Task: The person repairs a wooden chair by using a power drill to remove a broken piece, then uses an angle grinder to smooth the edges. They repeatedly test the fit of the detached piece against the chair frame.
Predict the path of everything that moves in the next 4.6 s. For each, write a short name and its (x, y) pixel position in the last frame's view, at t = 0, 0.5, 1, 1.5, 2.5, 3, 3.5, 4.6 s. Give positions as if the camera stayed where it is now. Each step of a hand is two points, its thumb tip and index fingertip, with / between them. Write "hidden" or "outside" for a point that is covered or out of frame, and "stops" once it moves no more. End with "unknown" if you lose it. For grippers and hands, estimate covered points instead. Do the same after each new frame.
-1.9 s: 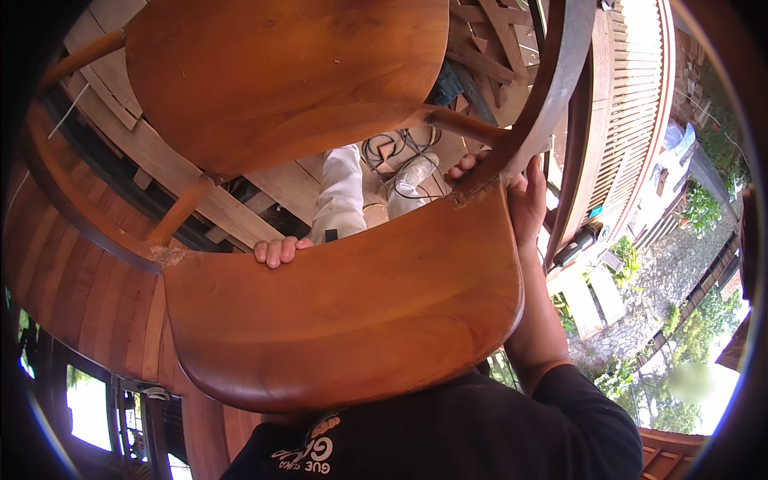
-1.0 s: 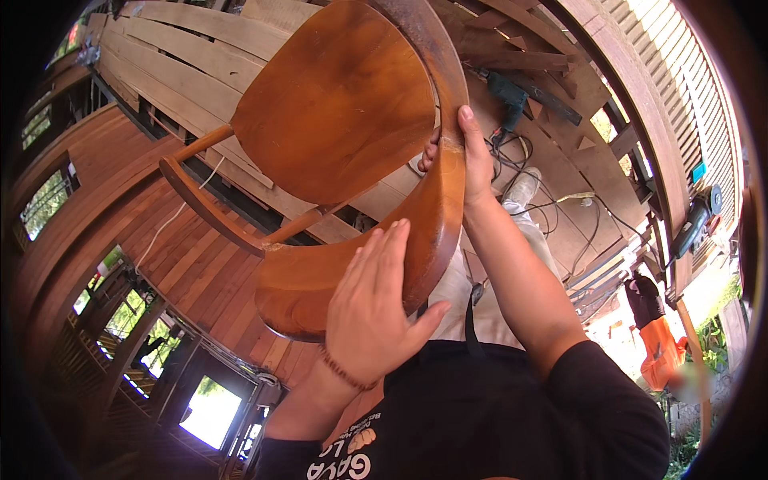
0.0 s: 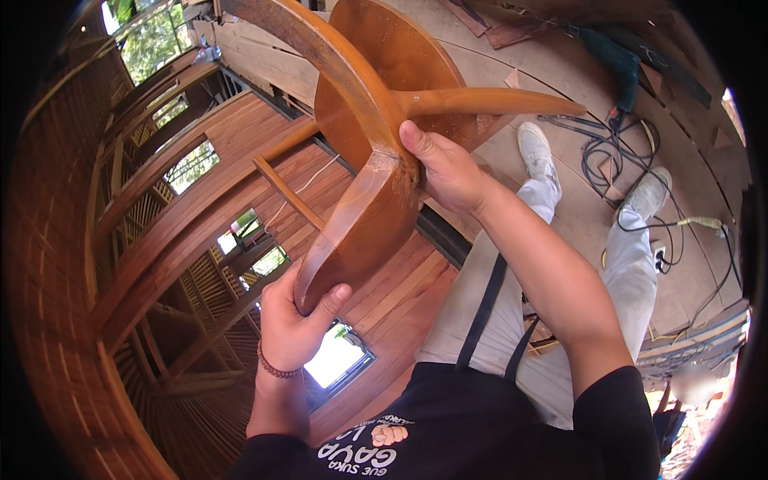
curved wooden chair backrest: (360, 230) (338, 231) (357, 257) (353, 248) (375, 252) (326, 86) (323, 158) (325, 156)
left hand: (348, 287)/(332, 259) (322, 259)/(290, 250) (334, 272)/(303, 259) (325, 256)/(296, 253) (333, 290)/(303, 272) (358, 246)/(358, 230) (343, 226)/(317, 217) (340, 225)/(321, 214)
right hand: (408, 117)/(370, 157) (394, 119)/(351, 147) (400, 148)/(356, 160) (397, 141)/(358, 150) (351, 215)/(312, 153) (381, 18)/outside outside outside

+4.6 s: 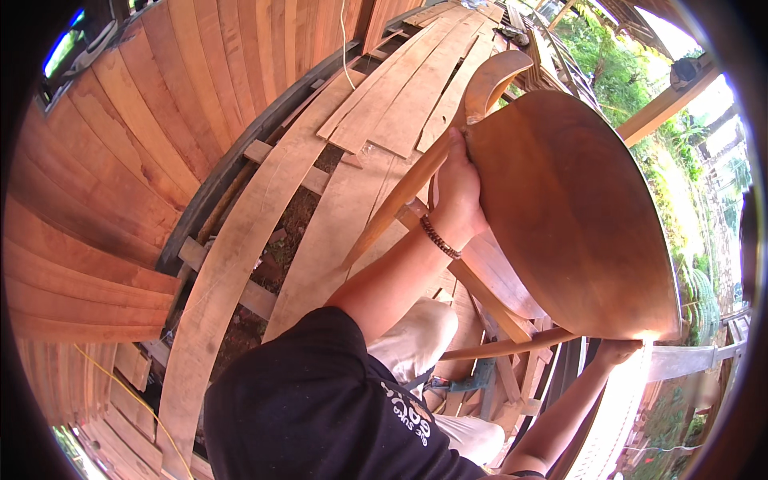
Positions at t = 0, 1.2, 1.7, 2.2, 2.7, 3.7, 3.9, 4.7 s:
curved wooden chair backrest: (574, 216) (612, 274) (619, 243) (626, 235) (626, 243) (599, 194) (595, 198) (615, 260)
left hand: (457, 131)/(502, 129) (661, 286)/(670, 245) (689, 277)/(692, 213) (697, 279)/(699, 199) (703, 233)/(692, 178) (688, 211)/(674, 178) (687, 219)/(680, 178) (663, 269)/(678, 217)
right hand: (622, 316)/(632, 310) (596, 324)/(591, 298) (605, 322)/(613, 302) (612, 322)/(614, 301) (610, 336)/(621, 311) (607, 324)/(608, 296) stops

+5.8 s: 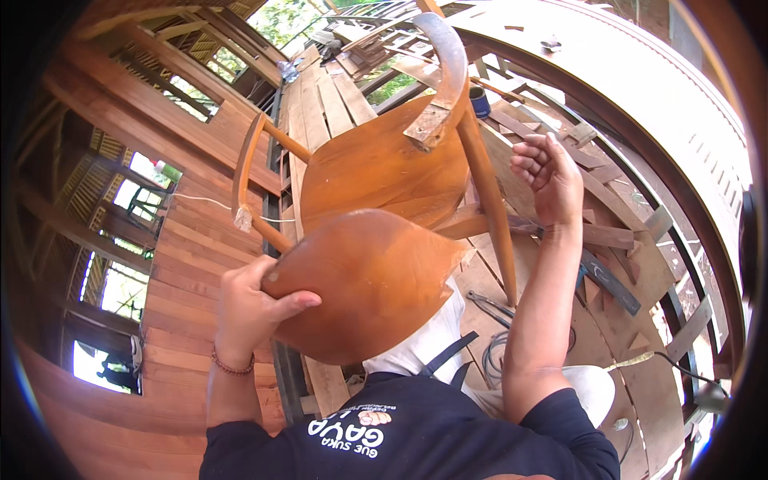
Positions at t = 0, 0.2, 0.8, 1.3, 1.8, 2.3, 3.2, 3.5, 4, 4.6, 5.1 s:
curved wooden chair backrest: (364, 283) (406, 324) (437, 341) (433, 343) (391, 329) (391, 329) (413, 355) (401, 381) (263, 378) (253, 396) (252, 384)
black and silver angle grinder: hidden hidden hidden hidden (681, 298) (615, 275) (591, 300) (594, 290) (529, 293) (447, 292) (435, 294)
left hand: (322, 302)/(286, 276) (372, 340)/(338, 315) (406, 330)/(403, 306) (443, 318)/(438, 292) (597, 385)/(638, 335) (579, 343)/(577, 297) (491, 335)/(481, 294) (388, 366)/(381, 349) (201, 354)/(201, 326) (226, 375)/(222, 357) (233, 359)/(234, 342)
right hand: (552, 137)/(529, 138) (551, 159)/(540, 167) unknown

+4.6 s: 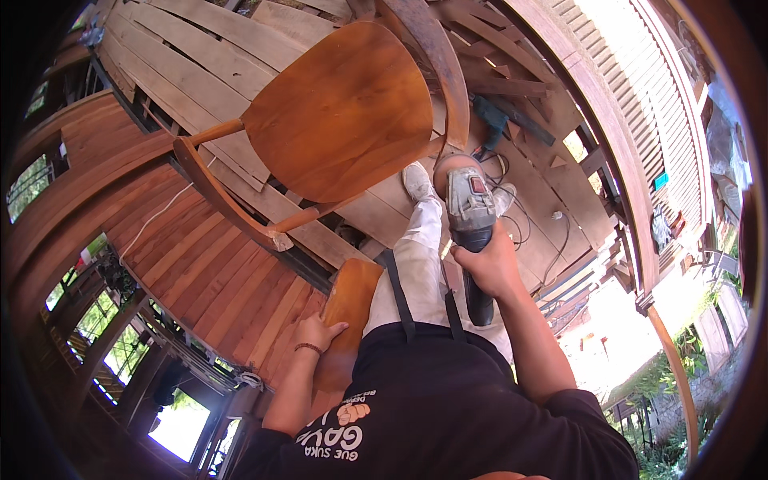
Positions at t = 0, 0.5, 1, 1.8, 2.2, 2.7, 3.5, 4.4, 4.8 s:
curved wooden chair backrest: (348, 318) (339, 311) (337, 309) (337, 306) (336, 306) (338, 307) (337, 304) (351, 298) (372, 311)
black and silver angle grinder: (472, 234) (464, 234) (461, 231) (454, 232) (452, 231) (452, 244) (455, 238) (617, 224) (651, 212)
left hand: (346, 325)/(321, 319) (335, 313)/(315, 303) (335, 310)/(314, 301) (337, 309)/(316, 298) (337, 309)/(314, 299) (338, 309)/(314, 301) (339, 307)/(315, 297) (362, 312)/(335, 299) (393, 322)/(364, 316)
right hand: (457, 248)/(474, 222) (448, 247)/(471, 225) (445, 246)/(469, 224) (437, 243)/(460, 223) (438, 243)/(460, 222) (437, 256)/(462, 241) (441, 252)/(466, 236) (617, 210)/(609, 200) (648, 206)/(639, 196)

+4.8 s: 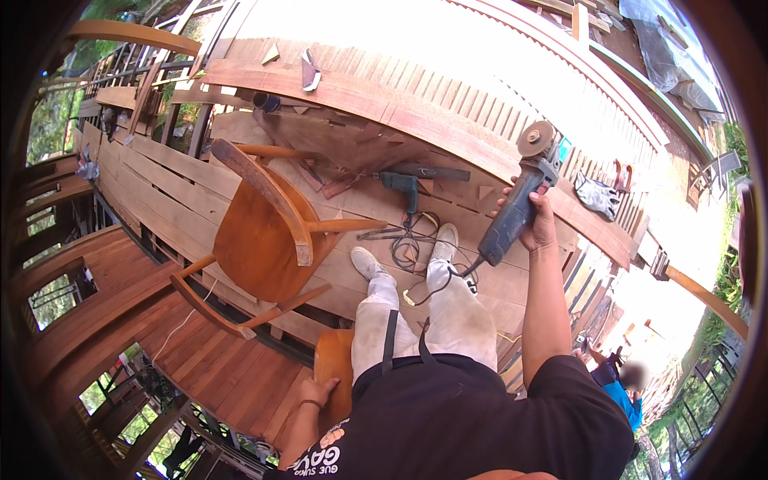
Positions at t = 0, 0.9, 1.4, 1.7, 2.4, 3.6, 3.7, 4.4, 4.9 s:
curved wooden chair backrest: (335, 377) (355, 386) (364, 395) (358, 391) (283, 312) (299, 331) stops
black and silver angle grinder: (518, 198) (534, 150) (530, 141) (532, 138) (515, 151) stops
left hand: (338, 380)/(320, 380) (360, 393)/(342, 398) (370, 399)/(355, 404) (353, 398)/(334, 401) (280, 362)/(259, 359) (286, 357)/(276, 337) stops
right hand: (526, 192)/(517, 187) (525, 138)/(530, 140) (524, 134)/(539, 126) (523, 142)/(542, 129) (471, 178)/(486, 164) (335, 277)/(314, 286) (333, 280)/(319, 286) (326, 283)/(314, 284) (329, 283)/(312, 290)

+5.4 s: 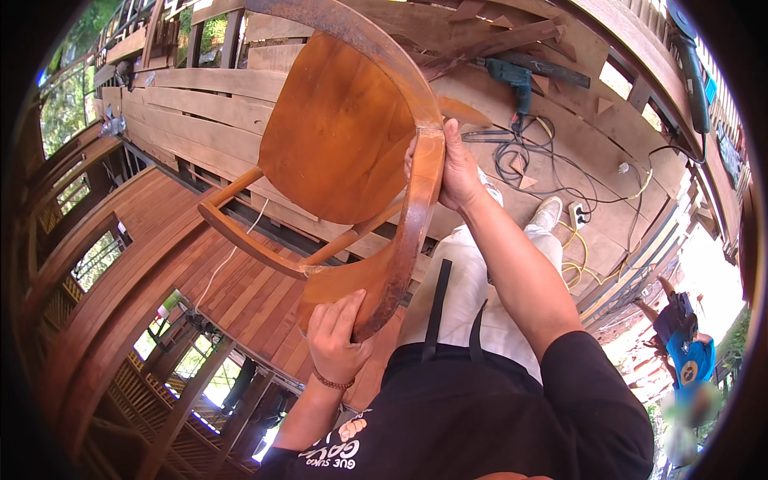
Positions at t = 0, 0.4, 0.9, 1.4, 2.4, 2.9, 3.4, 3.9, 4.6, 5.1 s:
curved wooden chair backrest: (390, 262) (398, 258) (391, 222) (368, 221) (365, 219) (357, 218) (372, 216) (367, 220) (354, 228) (374, 226)
left hand: (376, 318)/(361, 294) (380, 316)/(363, 296) (379, 322)/(347, 307) (365, 318)/(310, 324) (367, 316)/(316, 327) (354, 326)/(300, 333) (365, 308)/(322, 323) (365, 312)/(316, 326) (384, 307)/(334, 316) (389, 308)/(337, 325)
right hand: (463, 115)/(415, 143) (453, 117)/(409, 129) (445, 152)/(401, 139) (432, 128)/(400, 142) (431, 158)/(396, 157) (437, 160)/(398, 155) (443, 143)/(401, 151) (433, 144)/(397, 151) (412, 103)/(416, 82) (412, 104)/(412, 87)

